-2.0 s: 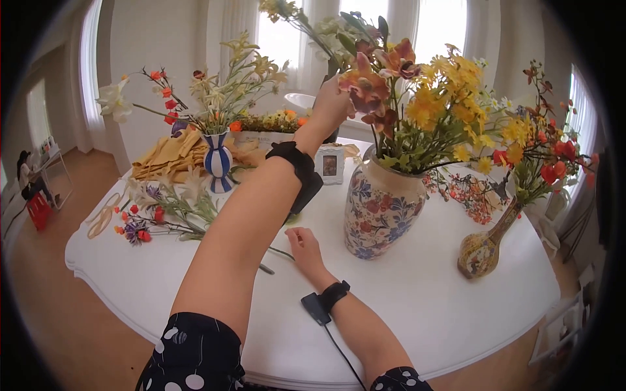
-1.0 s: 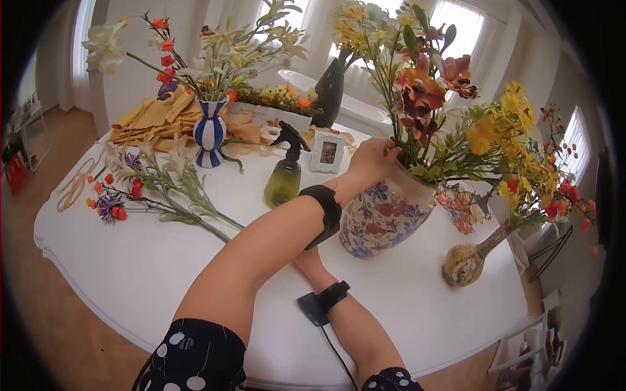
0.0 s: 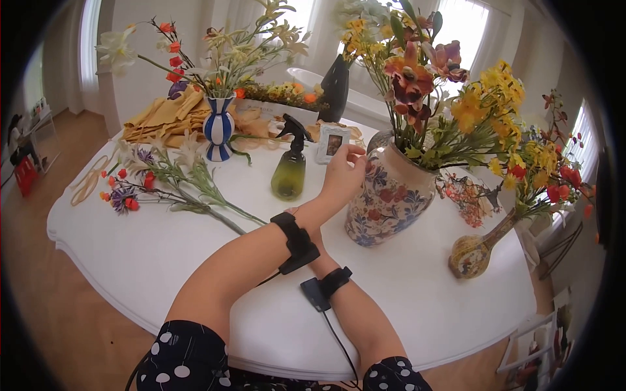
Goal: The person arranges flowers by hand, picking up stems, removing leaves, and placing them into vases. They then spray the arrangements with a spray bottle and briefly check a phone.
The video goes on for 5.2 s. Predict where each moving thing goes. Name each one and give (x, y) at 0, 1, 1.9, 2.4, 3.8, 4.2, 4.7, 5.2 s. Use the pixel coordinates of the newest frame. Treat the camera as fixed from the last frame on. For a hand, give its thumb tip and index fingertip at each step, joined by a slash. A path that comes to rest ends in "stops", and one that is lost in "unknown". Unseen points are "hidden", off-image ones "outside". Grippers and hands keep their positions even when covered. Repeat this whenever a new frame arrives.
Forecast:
white lily stem: (196, 178) (186, 176) (161, 191) (150, 189) (157, 184) (125, 188) (127, 180) (120, 188)
purple flower stem: (171, 197) (171, 197) (171, 197) (171, 197) (171, 197) (171, 197) (171, 197) (200, 194)
left hand: (363, 159)/(360, 152) (227, 210)/(230, 209) (216, 191)/(231, 183) (223, 198)/(240, 198) (232, 201)/(246, 207) (166, 186)/(185, 192) (163, 190)/(184, 199) (162, 193)/(179, 201)
right hand: (283, 225)/(285, 213) (270, 222)/(269, 220) (261, 231)/(257, 230) (260, 231)/(256, 234) (266, 227)/(265, 219) (261, 237)/(267, 231) (267, 235)/(271, 229) (277, 216)/(279, 212)

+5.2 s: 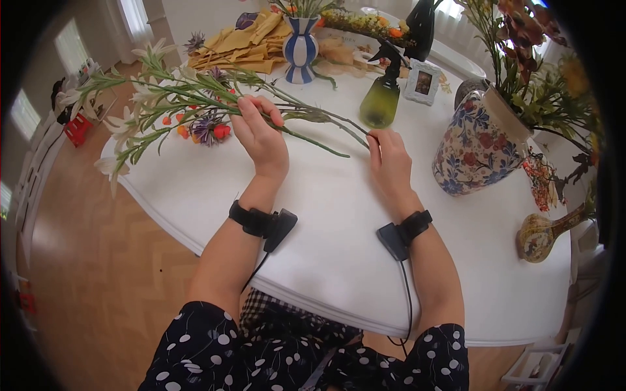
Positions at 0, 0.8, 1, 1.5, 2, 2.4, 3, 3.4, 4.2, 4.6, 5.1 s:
white lily stem: (186, 103) (199, 102) (201, 92) (170, 55) (128, 112) (125, 115) (79, 178) (156, 161) (157, 167) (154, 161) (137, 167)
red blossom branch: (223, 117) (231, 115) (228, 115) (228, 115) (231, 117) (223, 117) (210, 112) (242, 116) (252, 71) (230, 62) (242, 73)
purple flower stem: (284, 108) (297, 110) (297, 110) (297, 110) (297, 110) (297, 110) (297, 110) (297, 110) (316, 94) stops
left hand: (242, 97)/(263, 109) (253, 100)/(272, 112) (270, 102)/(289, 117) (306, 116)/(319, 137) (282, 109)/(299, 122) (288, 111)/(301, 121) (235, 122)/(254, 133) (229, 134)/(248, 147) (228, 130)/(241, 142) (224, 125)/(230, 129) (258, 148)/(270, 167)
right hand: (371, 140)/(372, 137) (361, 154)/(361, 154) (360, 156)/(361, 158) (362, 156)/(362, 156) (362, 157)/(361, 156) (360, 156)/(360, 151) (361, 151)/(360, 146) (366, 157)/(362, 151) (408, 142)/(405, 135) (407, 146)/(401, 140) (389, 152)/(384, 146)

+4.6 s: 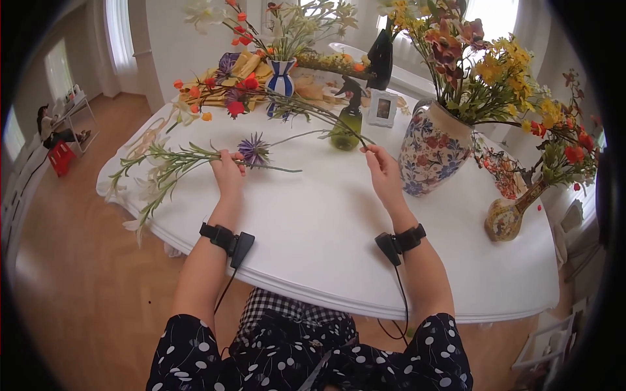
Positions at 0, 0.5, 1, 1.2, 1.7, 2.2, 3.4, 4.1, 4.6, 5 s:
white lily stem: (181, 164) (201, 156) stops
red blossom branch: (249, 95) (251, 104) (237, 145) (237, 141) (249, 129) (260, 130) (291, 129) (341, 32) outside outside
purple flower stem: (298, 117) (297, 121) (283, 141) (283, 141) (290, 119) (303, 120) (267, 147) (313, 153) stops
left hand: (225, 149)/(229, 153) (253, 166)/(263, 182) (269, 146)/(277, 148) (270, 146)/(277, 147) (277, 146)/(286, 150) (287, 154)/(296, 159) (326, 206)/(328, 212) (381, 144)/(386, 128) outside (421, 4)/(413, 5)
right hand: (368, 154)/(363, 151) (355, 161)/(351, 158) (324, 206)/(318, 203) (331, 165)/(333, 147) (319, 136)/(322, 135) (326, 142)/(332, 144) (318, 161)/(318, 151) (365, 166)/(361, 160) (373, 170)/(369, 166) (370, 174)/(366, 170)

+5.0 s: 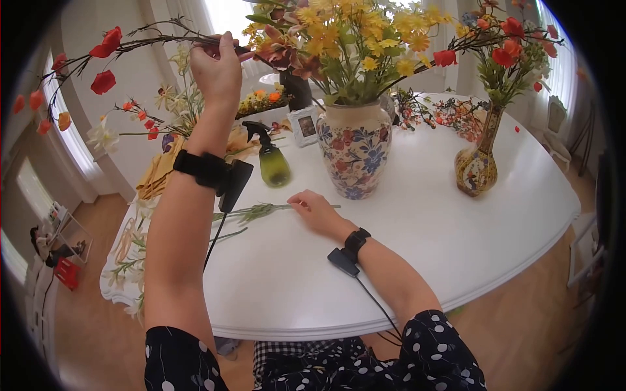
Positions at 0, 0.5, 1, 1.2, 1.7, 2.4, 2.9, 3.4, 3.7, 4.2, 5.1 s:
red blossom branch: (156, 41) (144, 67) (136, 55) (144, 58) (146, 56) (234, 51) (200, 26) (213, 26) (249, 48) (235, 57) (225, 50)
left hand: (227, 33)/(226, 38) (214, 41)/(211, 47) (230, 33)/(224, 39) (230, 40)/(224, 48) (224, 58)/(221, 63) (202, 20)/(200, 28) (242, 17)/(237, 23) (238, 15)/(237, 16) (257, 25)/(256, 25) (320, 68)/(322, 67) (284, 138)/(286, 132)
right hand: (295, 205)/(292, 202) (296, 206)/(294, 203) (296, 208)/(293, 205) (296, 206)/(293, 202) (282, 101)/(298, 85) (291, 87)/(302, 68) (283, 89)/(300, 64) (294, 84)/(301, 67) (294, 85)/(300, 69) (285, 92)/(298, 68) (274, 154)/(282, 130)

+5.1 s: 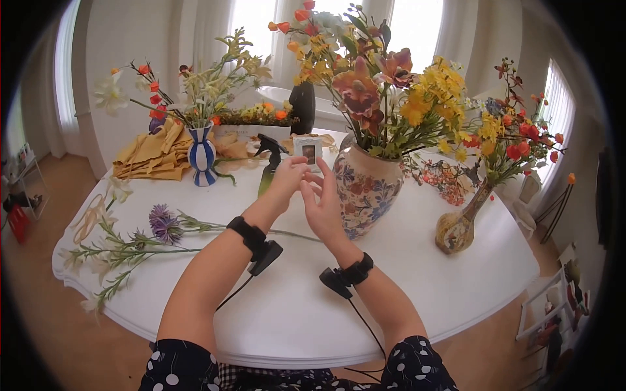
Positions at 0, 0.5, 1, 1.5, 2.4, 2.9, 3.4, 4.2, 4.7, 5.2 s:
purple flower stem: (194, 225) (194, 225) (206, 204) (187, 210) (170, 215) (153, 220) (151, 220) (147, 198) (148, 194) (185, 157)
left hand: (305, 166)/(305, 160) (247, 229)/(254, 229) (243, 232)/(252, 233) (231, 220)/(235, 209) (226, 217)/(232, 211) (211, 214)/(213, 208) (208, 213)/(208, 205) (210, 213)/(205, 194) (219, 215)/(218, 199) (267, 211)/(272, 200)
right hand: (304, 183)/(316, 161) (269, 237)/(269, 229) (275, 222)/(276, 217) (268, 228)/(266, 225) (264, 230)/(262, 224) (268, 231)/(263, 219) (268, 234)/(264, 221) (267, 233)/(261, 229) (265, 227)/(260, 216) (275, 219)/(277, 197)

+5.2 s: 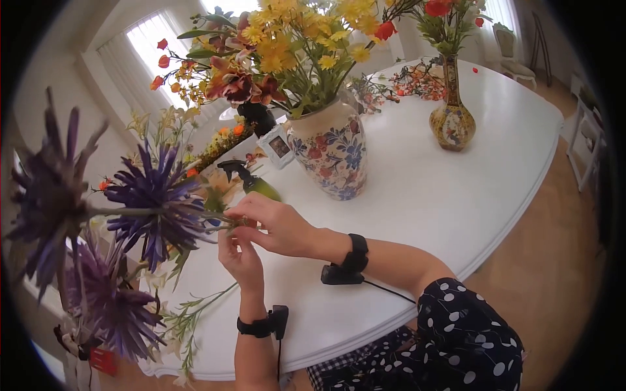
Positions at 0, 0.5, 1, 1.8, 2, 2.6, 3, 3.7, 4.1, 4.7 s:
purple flower stem: (161, 230) (144, 184) (74, 176) (101, 155) (103, 153) (91, 162) (55, 259) (75, 203) (135, 130) (149, 123)
left hand: (240, 229)/(239, 218) (199, 209)/(199, 201) (92, 182)/(93, 176) (116, 161)/(116, 160) (116, 157)/(117, 157) (107, 167)/(107, 163) (94, 244)/(94, 235) (121, 195)/(123, 188) (150, 147)/(150, 148) (155, 136)/(153, 140)
right hand: (239, 235)/(229, 217) (255, 199)/(249, 185) (266, 245)/(263, 239) (276, 242)/(273, 238) stops

